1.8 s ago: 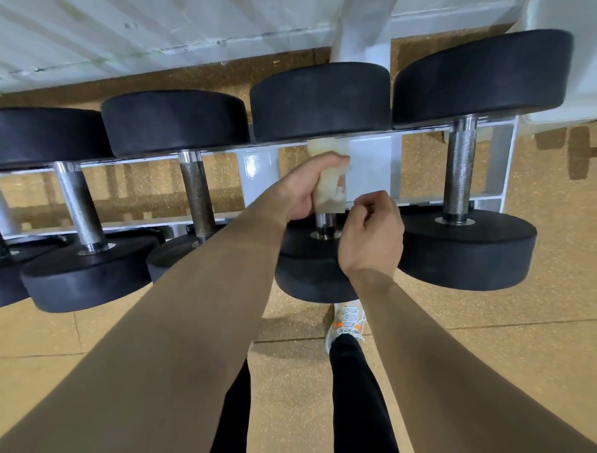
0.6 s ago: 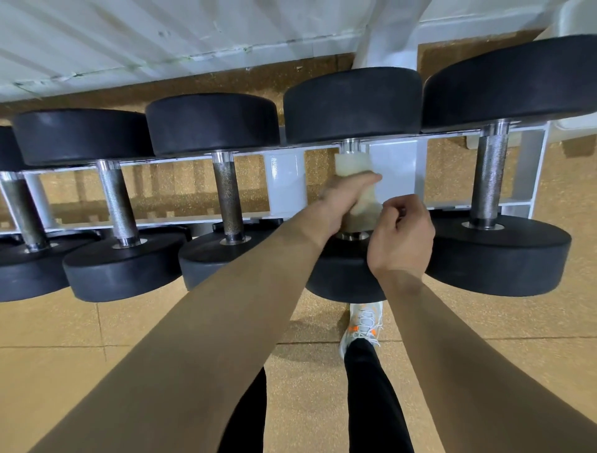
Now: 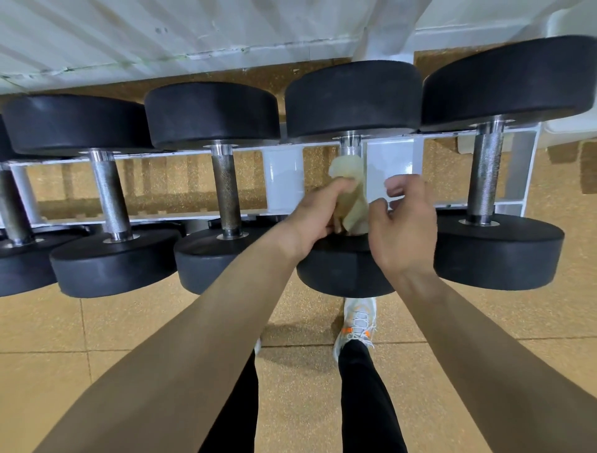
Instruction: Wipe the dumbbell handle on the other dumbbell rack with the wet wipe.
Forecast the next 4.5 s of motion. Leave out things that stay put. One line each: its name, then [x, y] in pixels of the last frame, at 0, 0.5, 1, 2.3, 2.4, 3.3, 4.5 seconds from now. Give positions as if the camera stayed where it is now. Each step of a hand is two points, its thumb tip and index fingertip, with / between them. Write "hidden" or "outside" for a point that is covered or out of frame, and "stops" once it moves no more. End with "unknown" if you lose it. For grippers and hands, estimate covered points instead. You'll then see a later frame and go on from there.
yellow-stained wet wipe: [350, 194] [335, 189] [347, 183] [340, 171] [335, 173] [359, 185] [467, 195]
left hand: [357, 179]/[358, 199] [292, 177]/[303, 179] [294, 177]/[303, 179] [306, 165]/[307, 163] [285, 161]/[289, 158] [376, 178]/[359, 181] [458, 160]/[446, 175]
right hand: [381, 198]/[386, 182] [319, 183]/[330, 188] [316, 211]/[352, 197] [361, 169]/[358, 159] [353, 171]/[355, 157] [400, 178]/[386, 176] [498, 172]/[489, 177]

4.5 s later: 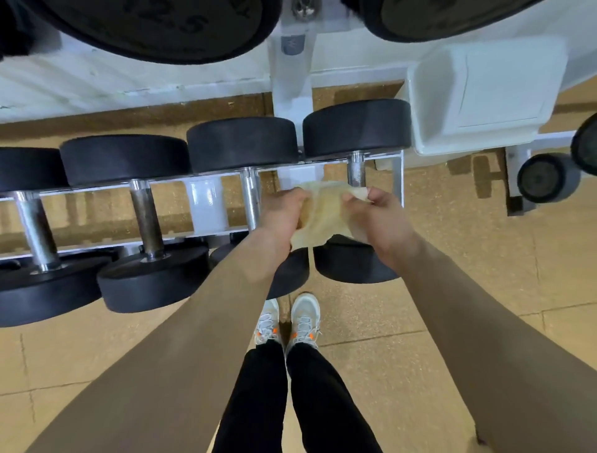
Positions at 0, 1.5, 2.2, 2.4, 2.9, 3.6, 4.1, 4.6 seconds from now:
yellow-stained wet wipe: [325, 213] [349, 188] [350, 192] [350, 187] [352, 196] [356, 197] [354, 187] [368, 188]
left hand: [312, 188]/[309, 198] [324, 195]/[329, 197] [329, 191]/[329, 197] [329, 192]/[329, 199] [330, 191]/[330, 199] [327, 192]/[329, 200] [348, 189]/[338, 195] [357, 191]/[346, 188]
right hand: [343, 195]/[340, 198] [335, 204]/[339, 205] [334, 210]/[335, 208] [337, 180]/[341, 180] [337, 208]/[338, 212] [339, 211]/[343, 215] [388, 173]/[361, 181] [381, 198]/[373, 204]

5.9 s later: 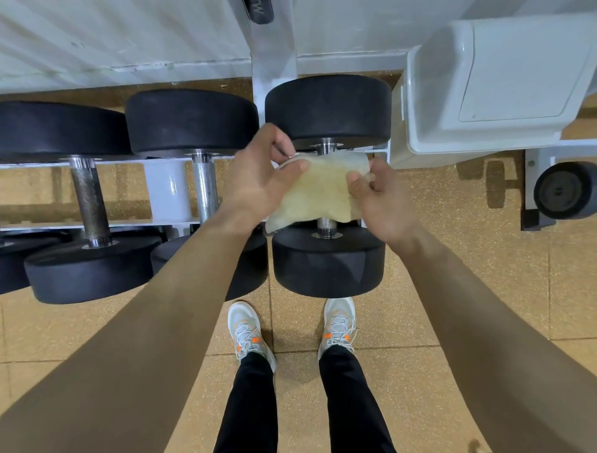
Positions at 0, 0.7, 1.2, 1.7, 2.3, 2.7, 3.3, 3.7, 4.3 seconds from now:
yellow-stained wet wipe: [317, 191] [323, 199] [333, 197] [335, 180] [336, 198] [333, 174] [337, 184] [337, 203] [332, 192]
left hand: [307, 159]/[293, 154] [301, 206]/[288, 172] [355, 192]/[337, 197] [355, 154]/[343, 164] [354, 193]/[341, 194] [348, 172]/[334, 178] [355, 156]/[349, 165] [350, 206]/[338, 206] [338, 211]/[316, 192]
right hand: [352, 169]/[351, 170] [351, 184]/[353, 184] [370, 211]/[369, 202] [373, 213]/[365, 207] [375, 211]/[364, 209] [374, 210]/[363, 211] stops

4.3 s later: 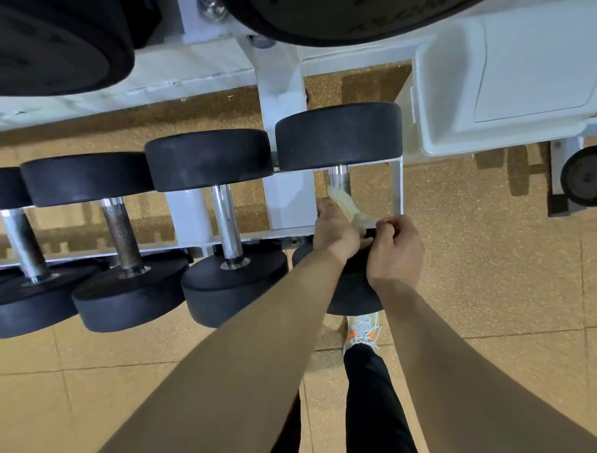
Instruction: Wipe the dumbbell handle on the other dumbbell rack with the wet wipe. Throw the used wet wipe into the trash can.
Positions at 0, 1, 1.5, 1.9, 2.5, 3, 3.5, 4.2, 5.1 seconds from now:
yellow-stained wet wipe: [347, 207] [345, 222] [330, 225] [322, 221] [544, 182] [569, 116] [558, 89] [510, 104] hidden
white trash can swing lid: [539, 62] [539, 62] [539, 62] [539, 62] [539, 62] [554, 30] [555, 43] [559, 24] [546, 38]
left hand: [354, 226]/[331, 208] [344, 254]/[339, 241] [344, 243]/[322, 224] [329, 224]/[319, 217] [532, 135]/[545, 150] [508, 100]/[501, 100] [501, 105]/[497, 83] [499, 106]/[496, 101] [491, 95]/[494, 74]
right hand: [390, 227]/[376, 228] [390, 227]/[377, 233] [393, 228]/[377, 232] [384, 226]/[378, 215] [548, 185]/[547, 187] [585, 122]/[583, 111] [588, 108]/[571, 98] [520, 122]/[503, 110] [534, 123]/[526, 115]

